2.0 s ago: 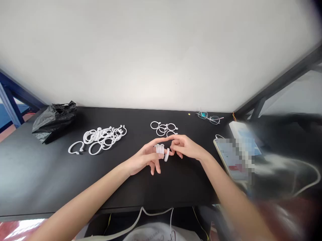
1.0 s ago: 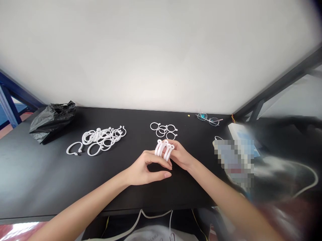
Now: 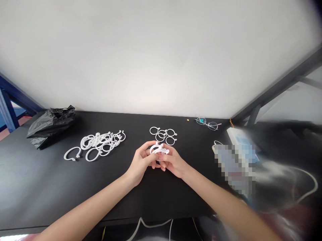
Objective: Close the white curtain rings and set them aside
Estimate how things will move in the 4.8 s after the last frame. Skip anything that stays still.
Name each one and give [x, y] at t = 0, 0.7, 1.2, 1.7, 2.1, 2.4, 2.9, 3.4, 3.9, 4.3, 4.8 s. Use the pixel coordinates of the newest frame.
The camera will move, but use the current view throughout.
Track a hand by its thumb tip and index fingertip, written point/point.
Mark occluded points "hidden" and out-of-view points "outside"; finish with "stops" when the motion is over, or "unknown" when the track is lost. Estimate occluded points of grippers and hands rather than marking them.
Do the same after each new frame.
bunch of white curtain rings: [159, 149] [157, 160] [155, 157] [156, 159] [154, 158] [153, 155] [93, 143] [94, 150] [94, 168] stops
left hand: [159, 156]/[160, 144] [158, 159]/[163, 158] [155, 155]/[162, 149] [152, 159]/[157, 160] [155, 154]/[162, 156] [155, 153]/[156, 159] [96, 145]/[85, 148] [93, 148]/[94, 140] [101, 144]/[101, 134] [137, 141]/[138, 137] [159, 135]/[156, 126]
right hand: [157, 156]/[159, 152] [157, 152]/[152, 167] [154, 160]/[150, 163] [154, 157]/[153, 168] [160, 158]/[157, 173] [160, 156]/[153, 167] [173, 138]/[170, 139] [180, 135]/[178, 135] [173, 139]/[172, 135] [175, 141]/[172, 138] [175, 141]/[176, 142]

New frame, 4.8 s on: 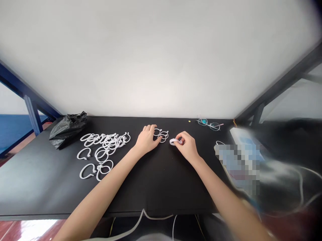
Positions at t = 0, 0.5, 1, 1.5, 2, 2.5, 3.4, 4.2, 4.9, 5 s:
bunch of white curtain rings: [167, 137] [168, 139] [168, 144] [167, 144] [166, 145] [167, 144] [173, 146] [171, 148] [173, 145] [173, 145]
left hand: [161, 136]/[158, 128] [161, 136]/[163, 130] [165, 137]/[162, 132] [167, 139]/[166, 135] [171, 145]/[166, 135] [175, 149]/[170, 134] [171, 149]/[169, 131] [167, 145]/[172, 133] [168, 145]/[175, 133] [170, 147]/[175, 134]
right hand: [176, 141]/[177, 142] [176, 139]/[176, 141] [170, 143]/[168, 144] [170, 144]/[168, 143] [170, 142]/[169, 142] [168, 140]/[169, 143] [167, 141]/[163, 138] [167, 142]/[164, 141] [164, 146]/[166, 146] [165, 145]/[166, 147]

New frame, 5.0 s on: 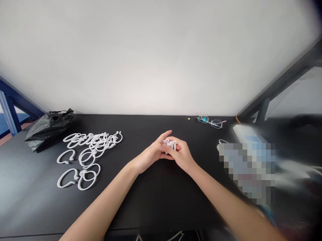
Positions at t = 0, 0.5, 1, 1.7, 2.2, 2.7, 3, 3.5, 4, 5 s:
bunch of white curtain rings: [170, 144] [169, 147] [166, 148] [164, 145] [164, 147] [163, 152] [165, 150] [166, 146] [165, 149] [165, 140]
left hand: [167, 147]/[173, 131] [173, 153]/[175, 132] [172, 157]/[173, 132] [171, 146]/[170, 128] [173, 158]/[173, 132] [166, 161]/[172, 135] [165, 152]/[169, 133] [166, 148]/[165, 151] [163, 150]/[162, 154] [163, 143]/[164, 141]
right hand: [162, 144]/[163, 146] [165, 141]/[168, 154] [163, 142]/[163, 155] [170, 139]/[161, 139] [169, 141]/[158, 146] [168, 157]/[160, 150] [166, 154]/[165, 152] [162, 154]/[159, 153] [164, 143]/[160, 156] [162, 149]/[161, 151]

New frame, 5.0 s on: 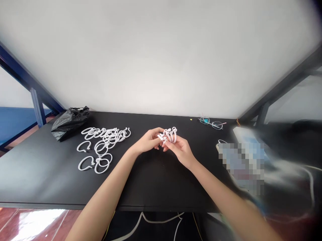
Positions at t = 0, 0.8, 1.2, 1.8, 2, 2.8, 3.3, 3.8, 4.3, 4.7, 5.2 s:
bunch of white curtain rings: [169, 135] [157, 144] [155, 145] hidden hidden hidden hidden hidden hidden hidden hidden
pile of white curtain rings: [108, 137] [110, 139] [130, 137] [162, 141] [164, 142] [161, 144] stops
white curtain ring: [84, 147] [84, 147] [84, 147] [84, 147] [84, 147] [84, 147] [84, 147] [84, 147] [116, 148] [137, 149] [131, 150]
left hand: [166, 138]/[167, 136] [107, 136]/[103, 126] [134, 137]/[132, 127] [167, 133]/[165, 132] [157, 141]/[157, 134] [162, 154]/[162, 135] [152, 123]/[150, 125] [155, 126]/[157, 123] [162, 149]/[163, 139] [139, 150]/[142, 150] [137, 153]/[131, 156]
right hand: [166, 142]/[165, 144] [159, 148]/[160, 137] [156, 153]/[155, 139] [173, 137]/[171, 131] [175, 134]/[173, 131] [164, 143]/[162, 137] [169, 137]/[168, 139] [173, 133]/[170, 136] [174, 133]/[171, 136] [170, 137]/[169, 140] [169, 139]/[168, 142]

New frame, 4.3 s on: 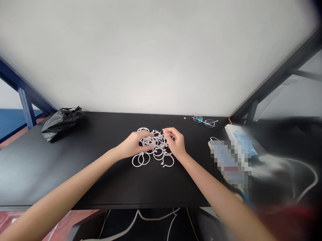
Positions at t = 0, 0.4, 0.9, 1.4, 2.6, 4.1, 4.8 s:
white curtain ring: [131, 147] [130, 146] [124, 147] [138, 150] [135, 152] [114, 132] [114, 132]
left hand: [154, 147]/[155, 137] [132, 149]/[135, 149] [129, 152]/[123, 155] [142, 162]/[140, 161] [140, 167]/[144, 151] [139, 172]/[132, 161] [138, 162]/[137, 161]
right hand: [165, 131]/[163, 134] [162, 136]/[161, 139] [161, 137]/[159, 140] [145, 156]/[143, 151] [148, 159]/[146, 165] [161, 143]/[156, 144] [158, 145]/[153, 147]

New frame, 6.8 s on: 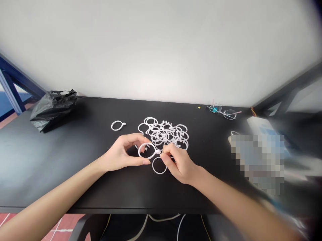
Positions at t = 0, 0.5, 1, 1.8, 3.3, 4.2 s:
white curtain ring: [147, 151] [133, 129] [127, 129] stops
white curtain ring: [141, 144] [141, 144] [141, 144] [148, 142] [151, 147] [128, 124]
left hand: [150, 161]/[150, 147] [138, 134]/[138, 126] [130, 131]/[127, 123] [146, 149]/[145, 151] [151, 156]/[157, 142] [130, 130]/[129, 119]
right hand: [163, 155]/[168, 161] [172, 144]/[175, 149] [171, 145]/[175, 149] [159, 155]/[158, 149] [164, 150]/[165, 155] [173, 145]/[171, 143]

